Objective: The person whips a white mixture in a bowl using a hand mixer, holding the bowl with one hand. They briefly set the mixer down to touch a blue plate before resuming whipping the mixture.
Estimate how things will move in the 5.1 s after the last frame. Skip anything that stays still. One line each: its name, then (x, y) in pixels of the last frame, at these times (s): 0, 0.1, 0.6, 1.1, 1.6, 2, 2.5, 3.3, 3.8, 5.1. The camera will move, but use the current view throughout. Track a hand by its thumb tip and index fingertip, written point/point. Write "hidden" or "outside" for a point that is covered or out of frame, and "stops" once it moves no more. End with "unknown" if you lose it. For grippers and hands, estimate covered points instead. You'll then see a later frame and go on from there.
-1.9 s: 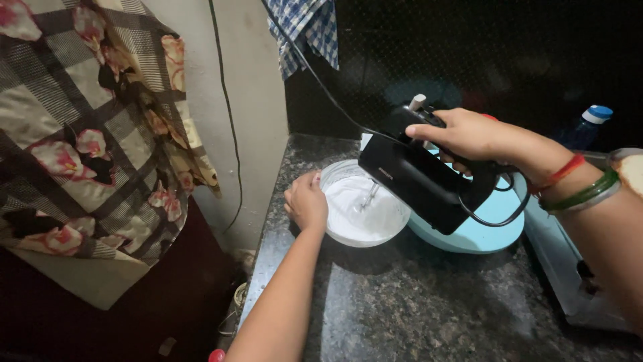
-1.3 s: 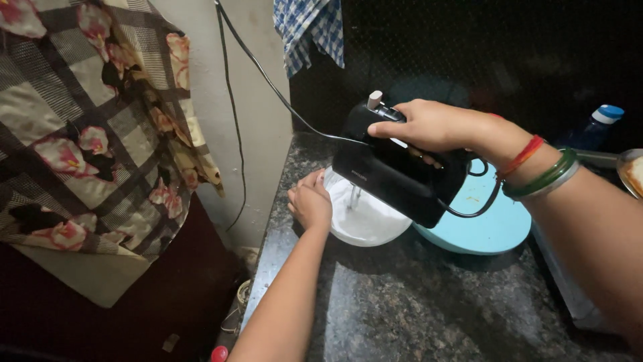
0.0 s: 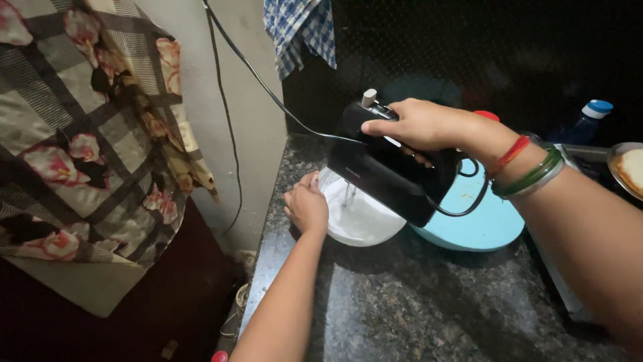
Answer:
black hand mixer: (394, 166) (398, 170) (430, 177) (401, 158) (409, 177) (427, 174) (392, 164) (421, 167) (397, 171) (406, 177)
right hand: (367, 128)/(389, 141) (370, 134)/(394, 146) (409, 133)/(430, 148) (383, 112)/(405, 134) (383, 137)/(412, 154) (405, 131)/(424, 145) (365, 123)/(391, 138) (403, 124)/(418, 142) (369, 134)/(394, 147) (377, 138)/(404, 151)

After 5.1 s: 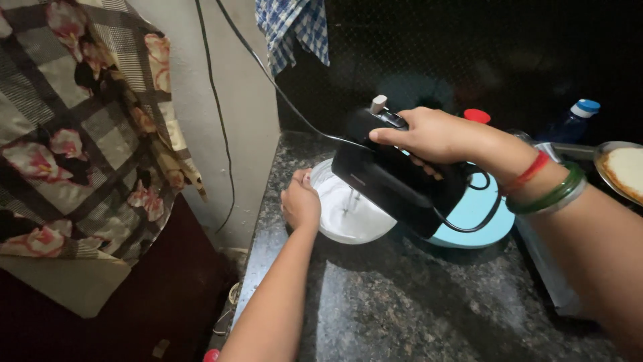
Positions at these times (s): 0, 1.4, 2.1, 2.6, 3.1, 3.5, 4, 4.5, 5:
black hand mixer: (400, 176) (394, 174) (392, 167) (392, 165) (407, 171) (405, 177) (400, 178) stops
clear bowl of white mixture: (354, 201) (344, 187) (351, 186) (350, 188) (350, 194) (352, 198) (353, 205) stops
left hand: (307, 176)/(308, 171) (311, 178)/(314, 166) (314, 178)/(317, 165) (313, 177)/(316, 165) (319, 163)/(320, 160) (314, 168)/(314, 172) (320, 169)/(319, 175) stops
right hand: (371, 136)/(399, 149) (376, 131)/(401, 156) (379, 123)/(402, 150) (380, 121)/(406, 148) (384, 127)/(402, 143) (383, 136)/(399, 151) (382, 138)/(394, 153) (379, 137)/(387, 145) (379, 142)/(385, 137)

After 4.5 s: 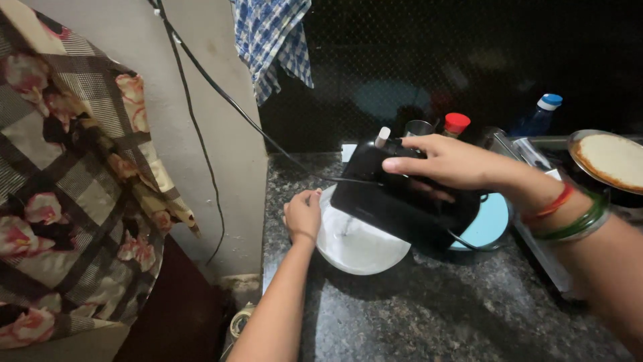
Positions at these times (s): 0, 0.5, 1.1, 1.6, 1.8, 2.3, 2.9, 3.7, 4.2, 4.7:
black hand mixer: (404, 197) (405, 199) (417, 203) (412, 203) (418, 200) (424, 200) (406, 194) (414, 201) (405, 199) (406, 194)
left hand: (319, 192)/(315, 195) (320, 193)/(316, 196) (320, 193)/(317, 193) (321, 193)/(305, 190) (321, 193)/(304, 189) (321, 192)/(305, 189) (282, 183)/(297, 189) (267, 199)/(299, 197) (274, 194)/(281, 198) (279, 198)/(279, 206)
right hand: (384, 163)/(389, 167) (384, 167)/(386, 159) (388, 172)/(406, 181) (386, 169)/(405, 178) (389, 166)/(414, 177) (393, 166)/(420, 178) (385, 161)/(404, 175) (382, 164)/(401, 172) (375, 163)/(397, 178) (383, 158)/(401, 174)

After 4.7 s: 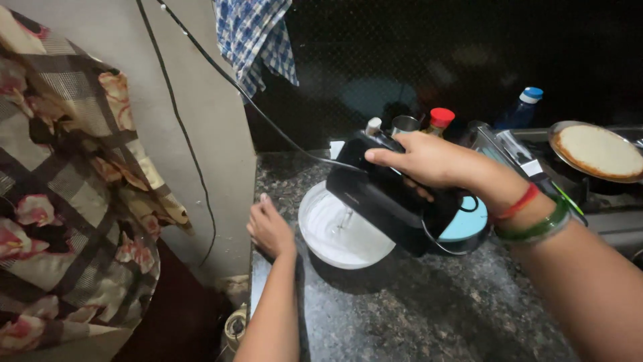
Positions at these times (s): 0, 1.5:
black hand mixer: (391, 192) (417, 198)
left hand: (267, 199)/(267, 206) (303, 194)/(294, 192)
right hand: (367, 157)/(386, 171) (386, 168)/(408, 178)

